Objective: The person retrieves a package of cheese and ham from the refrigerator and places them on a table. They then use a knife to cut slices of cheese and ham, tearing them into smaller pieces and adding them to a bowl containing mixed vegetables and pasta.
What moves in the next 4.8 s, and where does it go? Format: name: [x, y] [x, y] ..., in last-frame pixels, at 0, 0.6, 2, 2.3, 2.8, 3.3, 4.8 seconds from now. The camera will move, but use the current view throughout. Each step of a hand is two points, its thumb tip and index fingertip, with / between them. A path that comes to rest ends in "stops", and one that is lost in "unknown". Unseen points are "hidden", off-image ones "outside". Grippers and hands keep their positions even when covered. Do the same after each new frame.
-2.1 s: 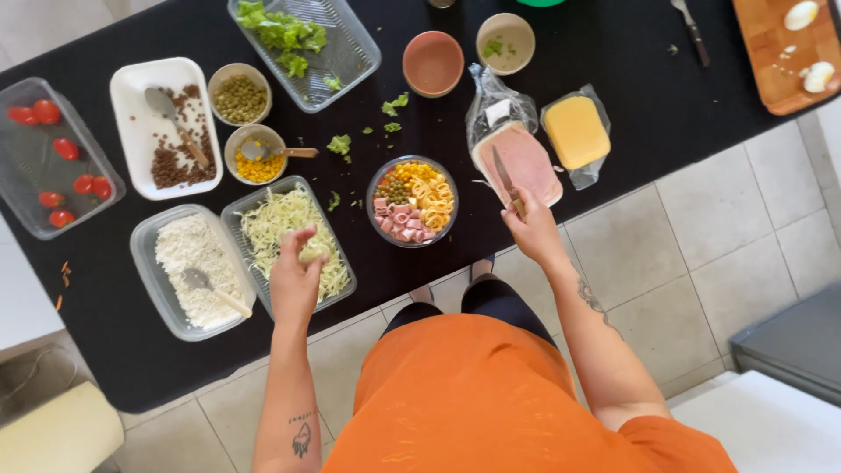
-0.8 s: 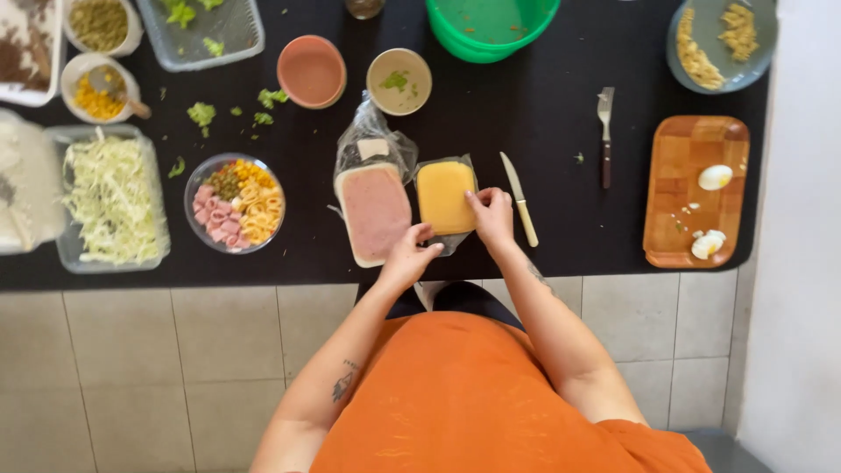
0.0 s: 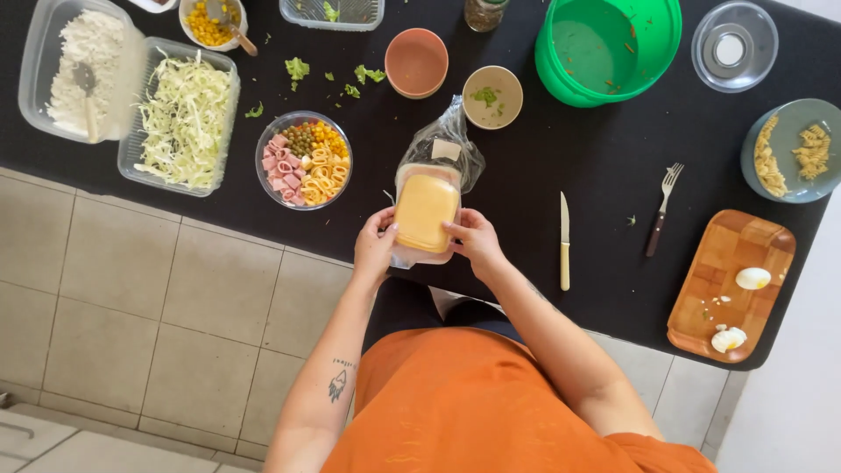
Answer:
left hand: [397, 225]/[393, 210] [429, 260]/[426, 251] [438, 191]/[437, 177] [420, 186]/[416, 175] [417, 209]/[405, 199] [407, 236]/[397, 234] [460, 179]/[452, 156]
right hand: [442, 223]/[450, 214] [508, 268]/[513, 254] [509, 261]/[514, 246] [508, 260]/[512, 247] [502, 259]/[504, 247] [494, 258]/[497, 246] [503, 192]/[516, 162]

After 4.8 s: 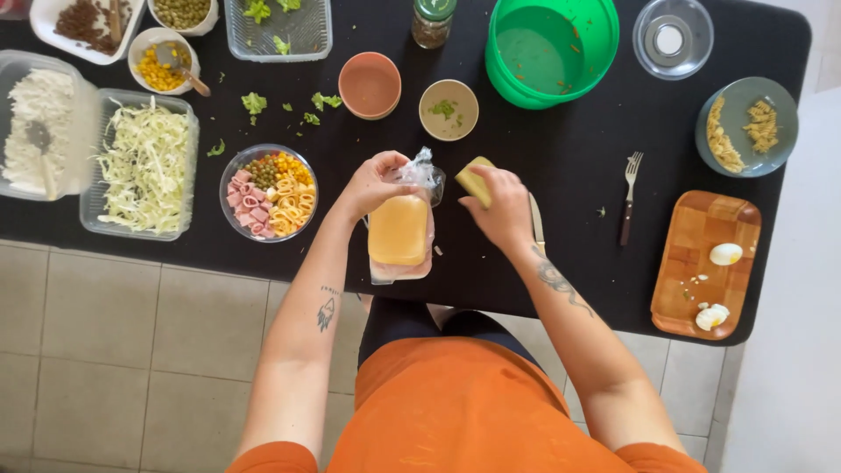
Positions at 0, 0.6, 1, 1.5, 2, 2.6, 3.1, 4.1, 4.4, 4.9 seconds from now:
stack of yellow cheese slices: [398, 230] [398, 230] [398, 230] [391, 232] [408, 239] [442, 212] [421, 270] [434, 236] [419, 234] [381, 208]
tray of sliced ham with plastic wrap: [401, 231] [401, 231] [401, 231] [395, 232] [408, 240] [441, 211] [425, 258] [446, 235] [429, 233] [377, 197]
left hand: [420, 191]/[410, 170] [363, 281]/[362, 270] [348, 319]/[357, 314] [376, 236]/[356, 230] [344, 210]/[352, 217] [385, 209]/[395, 212] [433, 254]/[426, 197] [399, 237]/[406, 232] [379, 228]/[391, 222] [368, 208]/[344, 188]
right hand: [465, 199]/[472, 168] [427, 265]/[423, 264] [444, 277]/[443, 270] [388, 229]/[423, 219] [410, 243]/[415, 220] [446, 221]/[429, 204] [413, 269]/[421, 205] [454, 218]/[451, 225] [456, 212]/[451, 218] [417, 250]/[401, 260]

